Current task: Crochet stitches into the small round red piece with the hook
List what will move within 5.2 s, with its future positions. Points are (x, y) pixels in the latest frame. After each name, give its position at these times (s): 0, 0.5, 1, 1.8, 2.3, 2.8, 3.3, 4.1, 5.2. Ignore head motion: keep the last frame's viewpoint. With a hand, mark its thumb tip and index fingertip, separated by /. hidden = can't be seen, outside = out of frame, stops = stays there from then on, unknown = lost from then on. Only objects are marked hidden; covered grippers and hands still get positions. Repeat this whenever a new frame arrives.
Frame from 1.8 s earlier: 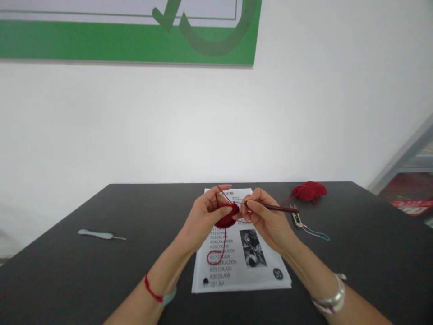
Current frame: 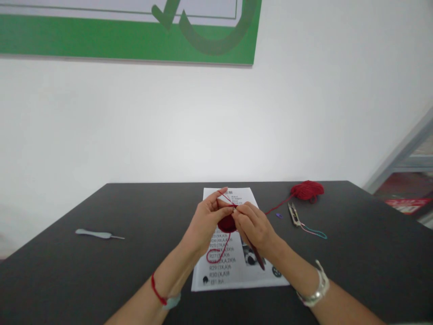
small round red crochet piece: (227, 221) (222, 209) (223, 210) (226, 220) (217, 224) (217, 229) (228, 220) (228, 216) (227, 216)
crochet hook with dark red handle: (249, 241) (257, 236) (268, 209) (265, 216) (273, 211) (270, 210) (269, 208) (268, 227) (254, 239)
left hand: (237, 207)/(230, 189) (224, 201)/(224, 182) (226, 204)/(228, 187) (232, 207)/(230, 189) (227, 213)/(232, 195) (228, 220)/(236, 204) (236, 209)/(233, 193) (232, 204)/(226, 188) (234, 206)/(227, 191)
right hand: (236, 219)/(232, 227) (237, 217)/(239, 223) (244, 207)/(251, 210) (240, 209)/(244, 212) (246, 213)/(253, 213) (252, 212)/(259, 214) (247, 205)/(253, 209) (242, 211)/(245, 217) (236, 219)/(235, 225)

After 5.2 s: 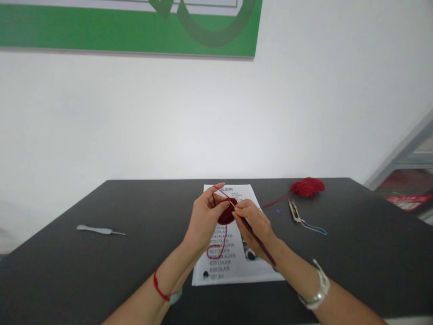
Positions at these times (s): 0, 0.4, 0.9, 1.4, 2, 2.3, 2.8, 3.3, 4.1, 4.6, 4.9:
small round red crochet piece: (227, 212) (229, 219) (226, 209) (224, 206) (222, 207) (222, 208) (229, 215) (227, 216) (222, 220) (226, 217) (227, 215)
crochet hook with dark red handle: (254, 235) (257, 238) (263, 204) (267, 207) (265, 223) (271, 209) (264, 206) (267, 212) (269, 201) (273, 203) (276, 211)
left hand: (234, 202)/(227, 187) (238, 207)/(235, 191) (230, 198)/(222, 179) (223, 198)/(224, 182) (221, 198)/(225, 186) (225, 199)/(226, 184) (238, 205)/(233, 184) (233, 203)/(231, 186) (232, 211)/(237, 195) (234, 204)/(232, 189) (233, 202)/(230, 188)
right hand: (236, 215)/(235, 220) (236, 216)/(232, 224) (245, 198)/(250, 205) (244, 199)/(248, 207) (241, 208)/(243, 216) (245, 204)/(251, 208) (243, 200)/(247, 206) (243, 205)/(247, 209) (253, 203)/(261, 206) (250, 200)/(256, 204) (247, 204)/(254, 209)

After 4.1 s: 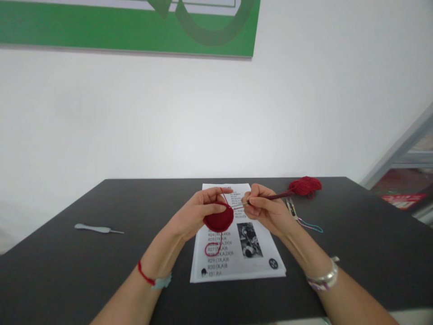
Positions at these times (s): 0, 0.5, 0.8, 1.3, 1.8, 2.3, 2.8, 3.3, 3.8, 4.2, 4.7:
small round red crochet piece: (219, 218) (224, 215) (224, 213) (226, 208) (226, 210) (227, 215) (223, 205) (223, 205) (228, 215) (222, 213) (215, 222)
crochet hook with dark red handle: (265, 199) (269, 201) (273, 209) (258, 234) (258, 223) (255, 237) (258, 227) (269, 204) (249, 236) (270, 203) (276, 204)
left hand: (230, 208)/(234, 193) (232, 202)/(230, 187) (231, 200)/(228, 186) (228, 198)/(224, 185) (234, 200)/(227, 185) (236, 203)/(232, 187) (225, 196)/(223, 177) (227, 197)/(227, 183) (237, 203)/(234, 185) (229, 202)/(229, 185) (226, 215)/(236, 198)
right hand: (250, 200)/(258, 203) (247, 198)/(253, 202) (244, 202)/(251, 207) (239, 212)/(238, 218) (237, 206)/(238, 210) (236, 213)/(233, 221) (237, 209)/(240, 213) (243, 202)/(250, 205) (236, 211)/(235, 218) (246, 198)/(252, 201) (253, 211)/(260, 208)

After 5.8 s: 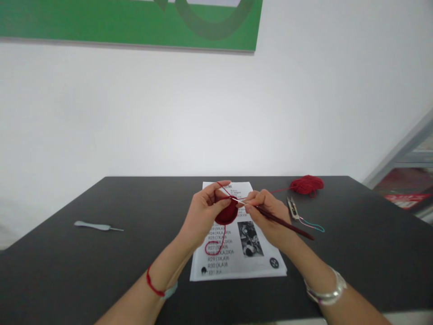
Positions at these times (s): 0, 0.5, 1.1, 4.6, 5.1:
crochet hook with dark red handle: (275, 218) (259, 236) (268, 218) hidden hidden
left hand: (233, 200)/(231, 184) (239, 207)/(238, 192) (236, 200)/(233, 178) unknown
right hand: (244, 206)/(248, 210) (237, 215)/(234, 226) (242, 206)/(245, 208) (195, 93)/(201, 108) outside

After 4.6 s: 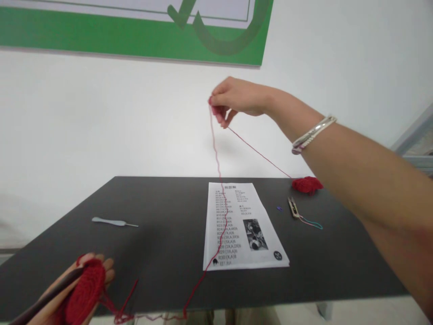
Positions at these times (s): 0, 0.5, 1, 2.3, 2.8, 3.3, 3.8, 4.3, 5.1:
small round red crochet piece: hidden hidden hidden (234, 208) (225, 189) (223, 199) (234, 213) (232, 210) (228, 204)
crochet hook with dark red handle: hidden hidden hidden (268, 210) (252, 175) (249, 181) (273, 216) (264, 220) (270, 212)
right hand: (213, 104)/(218, 117) outside/(208, 12) (307, 148)/(300, 149) (243, 201)/(245, 199) (241, 197)/(238, 203) (266, 219)/(264, 225) (249, 214)/(249, 189) (242, 207)/(241, 207) (246, 203)/(250, 206)

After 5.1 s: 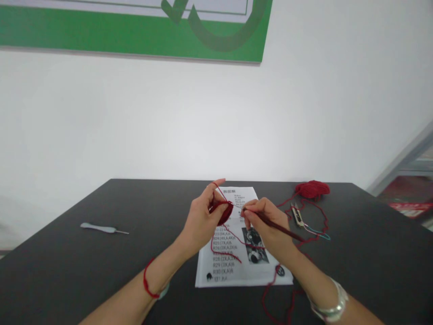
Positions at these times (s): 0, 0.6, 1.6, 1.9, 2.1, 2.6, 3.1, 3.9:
small round red crochet piece: (223, 213) (225, 218) (227, 229) (220, 224) (218, 228) (212, 236) (226, 227) (226, 227)
crochet hook with dark red handle: (271, 223) (267, 209) (262, 237) (271, 220) (272, 217) (272, 219) (264, 214) (270, 230)
left hand: (228, 204)/(230, 188) (232, 209)/(227, 188) (236, 216)/(232, 194) (229, 213)/(228, 192) (229, 218)/(230, 194) (224, 229)/(234, 207) (237, 218)/(232, 195) (233, 214)/(227, 192)
right hand: (243, 212)/(248, 215) (248, 205)/(254, 210) (239, 221)/(239, 223) (246, 212)/(250, 214) (248, 214)/(253, 216) (250, 223)/(257, 222) (246, 207)/(249, 214) (244, 220)/(248, 225)

